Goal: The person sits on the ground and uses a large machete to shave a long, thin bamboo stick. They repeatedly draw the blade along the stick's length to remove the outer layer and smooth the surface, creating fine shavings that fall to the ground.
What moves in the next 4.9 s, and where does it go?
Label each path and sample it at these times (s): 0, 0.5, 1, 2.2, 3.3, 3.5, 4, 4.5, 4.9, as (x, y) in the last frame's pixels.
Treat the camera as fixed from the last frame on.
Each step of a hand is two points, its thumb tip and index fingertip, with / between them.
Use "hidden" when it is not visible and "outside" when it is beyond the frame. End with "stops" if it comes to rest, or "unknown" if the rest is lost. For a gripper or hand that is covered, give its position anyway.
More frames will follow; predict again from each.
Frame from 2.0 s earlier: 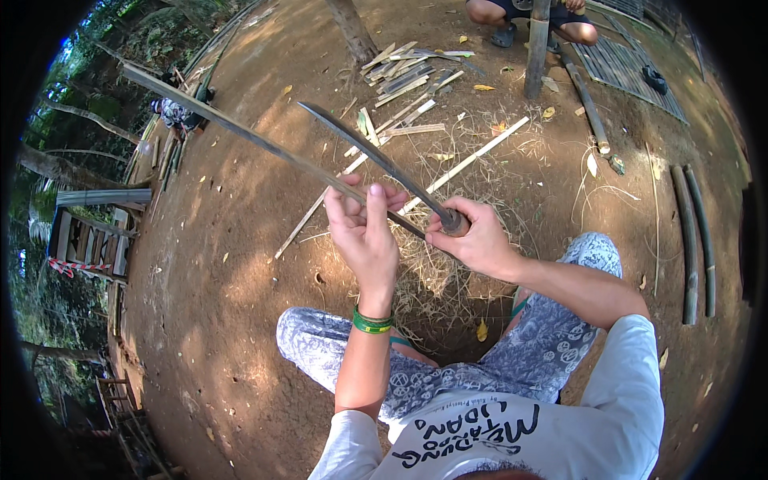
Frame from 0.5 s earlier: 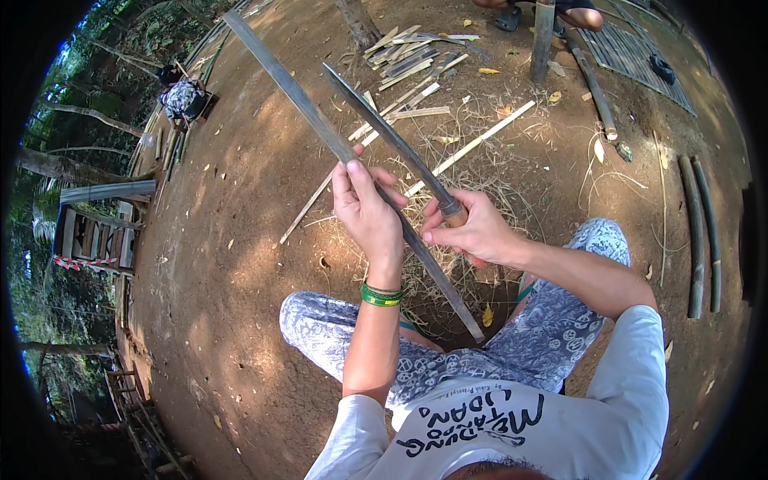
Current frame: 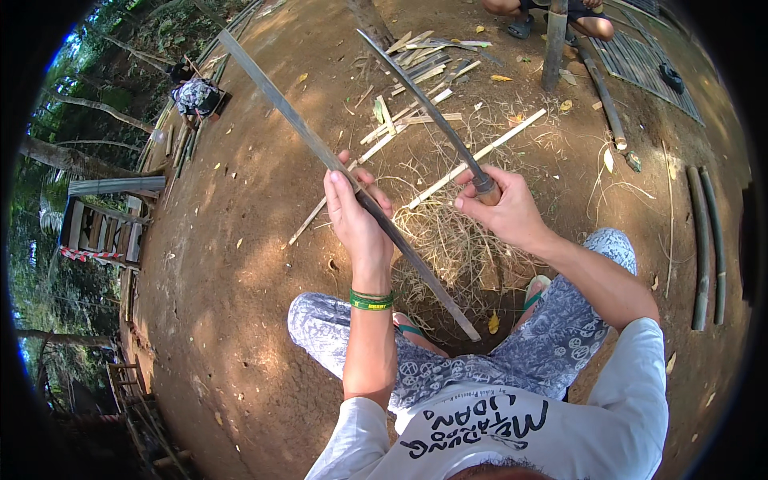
machete with wooden handle: (446, 127) (422, 155) (477, 97) (442, 173) (457, 164) (455, 179) (473, 141) (491, 123) (471, 114)
long thin bamboo strip, dark on one side: (355, 187) (386, 181) (444, 155) (344, 207) (350, 279) (354, 330) (369, 299) (416, 290) (421, 273)
left hand: (333, 173)/(346, 154) (364, 164)/(390, 146) (435, 160)/(450, 147) (237, 178)/(268, 140) (230, 300)/(244, 282) (248, 358)/(260, 345) (292, 374)/(303, 357) (383, 347)/(381, 332) (417, 284)/(433, 279)
right hand: (458, 203)/(459, 189) (460, 210)/(468, 206) (470, 184)/(469, 160) (467, 239)/(465, 225) (492, 232)/(479, 202) (486, 235)/(481, 216) (458, 194)/(469, 183) (476, 179)/(482, 161) (485, 168)/(490, 156)

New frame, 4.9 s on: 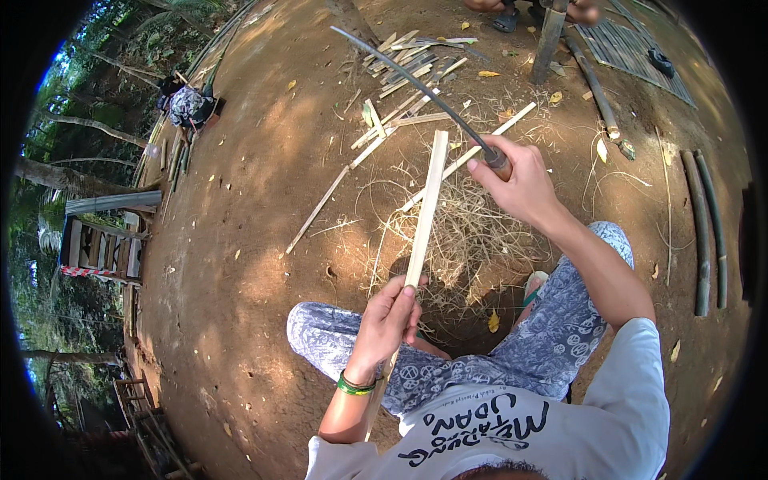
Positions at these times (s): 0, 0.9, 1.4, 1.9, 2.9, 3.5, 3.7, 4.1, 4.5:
machete with wooden handle: (454, 115) (425, 217) (442, 158) (414, 236) (417, 272) (433, 164) (414, 249) (411, 284) (417, 241)
long thin bamboo strip, dark on one side: (413, 278) (405, 285) (404, 309) (400, 302) (400, 297) (391, 300) (390, 292) (399, 277) (404, 292)
left hand: (409, 290)/(425, 284) (404, 320)/(417, 321) (401, 352)/(415, 351) (392, 321)/(411, 330) (392, 310)/(409, 332) (381, 317)/(403, 327) (379, 306)/(401, 320) (394, 305)/(411, 329) (393, 319)/(413, 339)
right hand: (471, 170)/(475, 156) (482, 206)/(487, 196) (497, 173)/(506, 173) (468, 232)/(474, 221) (466, 252)/(469, 237) (479, 195)/(490, 193) (468, 241)/(473, 229) (459, 258)/(460, 245) (475, 220)/(476, 207)

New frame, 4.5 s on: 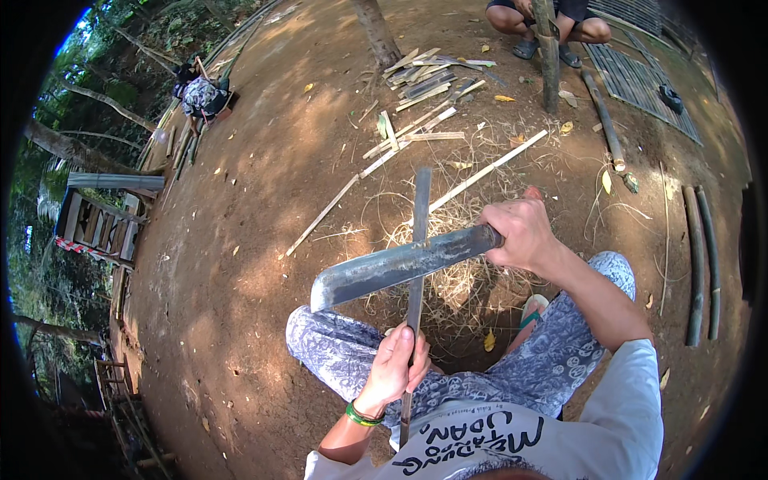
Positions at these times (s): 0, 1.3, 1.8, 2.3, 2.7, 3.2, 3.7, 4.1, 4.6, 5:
machete with wooden handle: (432, 253) (422, 296) (432, 238) (494, 122) (420, 286) (421, 294) (421, 290) (430, 250) (478, 143) (434, 312)
long thin bamboo strip, dark on one side: (415, 302) (417, 284) (419, 302) (418, 324) (414, 308) (419, 289) (416, 310) (416, 311) (423, 330) (415, 303)
left hand: (402, 328)/(420, 349) (407, 304)/(420, 334) (405, 318)/(421, 347) (400, 341)/(419, 369) (401, 299)/(424, 319) (410, 301)/(430, 322) (402, 309)/(426, 331) (404, 314)/(427, 338) (406, 342)/(427, 368) (410, 319)/(424, 340)
right hand: (490, 238)/(493, 226) (471, 279)/(474, 261) (489, 234)/(496, 222) (522, 174)/(526, 175) (468, 275)/(475, 265) (471, 281)/(474, 263) (474, 275)/(478, 259) (486, 249)/(491, 235) (513, 193)/(522, 193) (482, 286)/(486, 271)

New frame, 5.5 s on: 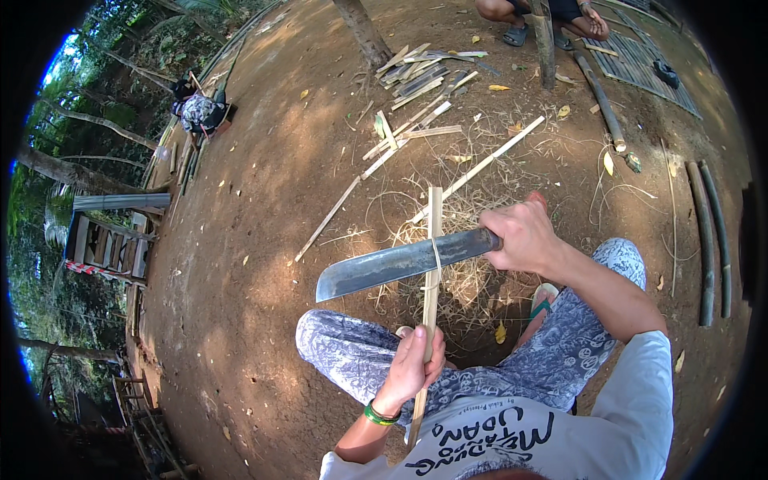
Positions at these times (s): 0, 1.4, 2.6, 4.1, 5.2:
machete with wooden handle: (434, 252) (433, 296) (436, 242) (596, 90) (585, 84)
long thin bamboo strip, dark on one side: (430, 312) (423, 328) (425, 329) (453, 272) (418, 242)
left hand: (418, 324)/(439, 348) (411, 342)/(431, 365) (414, 349)/(431, 370) (352, 367)/(357, 368) (301, 333)/(287, 327)
right hand: (495, 246)/(499, 236) (489, 265)/(494, 254) (496, 230)/(501, 223) (570, 115)/(572, 128) (567, 125)/(561, 122)

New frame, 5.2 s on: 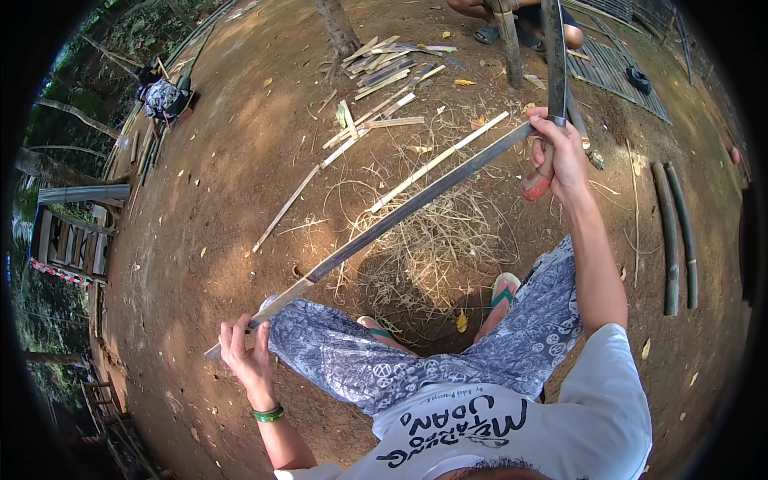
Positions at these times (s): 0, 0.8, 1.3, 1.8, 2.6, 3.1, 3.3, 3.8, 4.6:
machete with wooden handle: (557, 79) (521, 79) (409, 205) (413, 204) (440, 151) (531, 64) (451, 123) (420, 177) (438, 137)
long thin bamboo strip, dark on one side: (382, 227) (432, 256) (410, 245) (408, 246) (404, 252) (395, 268) (396, 258) (395, 258) (394, 267)
left hand: (262, 324)/(247, 318) (381, 344)/(381, 326) (395, 323)/(389, 298) (390, 339)/(384, 315) (380, 362)/(375, 339) (369, 385)/(363, 364) (376, 367)/(372, 346) (374, 371)/(370, 351) (373, 377)/(369, 359)
right hand: (535, 117)/(529, 114) (500, 133)/(507, 116) (462, 218)/(461, 199) (472, 200)/(469, 190) (493, 171)/(488, 164) (539, 122)/(541, 124) (496, 166)/(494, 159) (476, 187)/(471, 180) (483, 165)/(482, 164)

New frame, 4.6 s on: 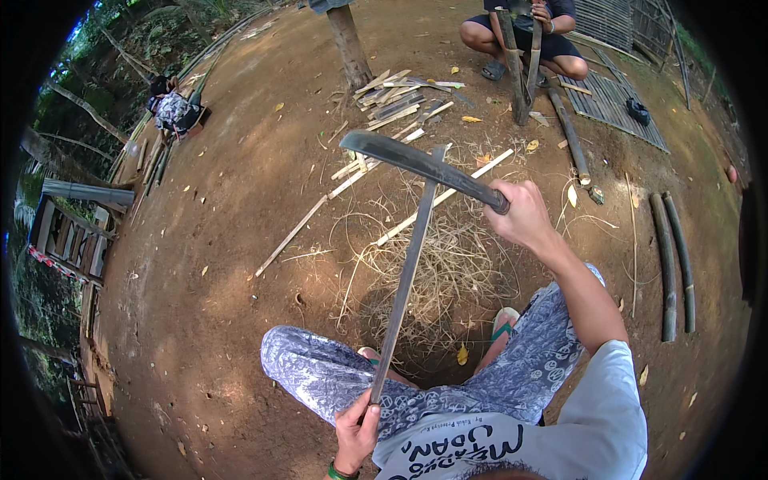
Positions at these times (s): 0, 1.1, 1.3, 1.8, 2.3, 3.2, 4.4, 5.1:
machete with wooden handle: (449, 176) (437, 203) (467, 153) (491, 124) (575, 100) (417, 244) hidden (403, 214)
long thin bamboo strip, dark on one side: (401, 300) (406, 299) (411, 301) (422, 309) (373, 301) (318, 243) (584, 222) (584, 222)
left hand: (376, 405)/(372, 388) (381, 409)/(380, 392) (382, 406)/(379, 389) (385, 403)/(381, 385) (360, 403)/(351, 385) (266, 225)/(273, 201) unknown
right hand: (491, 205)/(489, 203) (487, 212)/(487, 206) (476, 204)/(474, 197) (474, 195)/(484, 202) (543, 137)/(545, 151) (441, 292)/(438, 286) (601, 288)/(605, 286) (433, 218)/(425, 217)

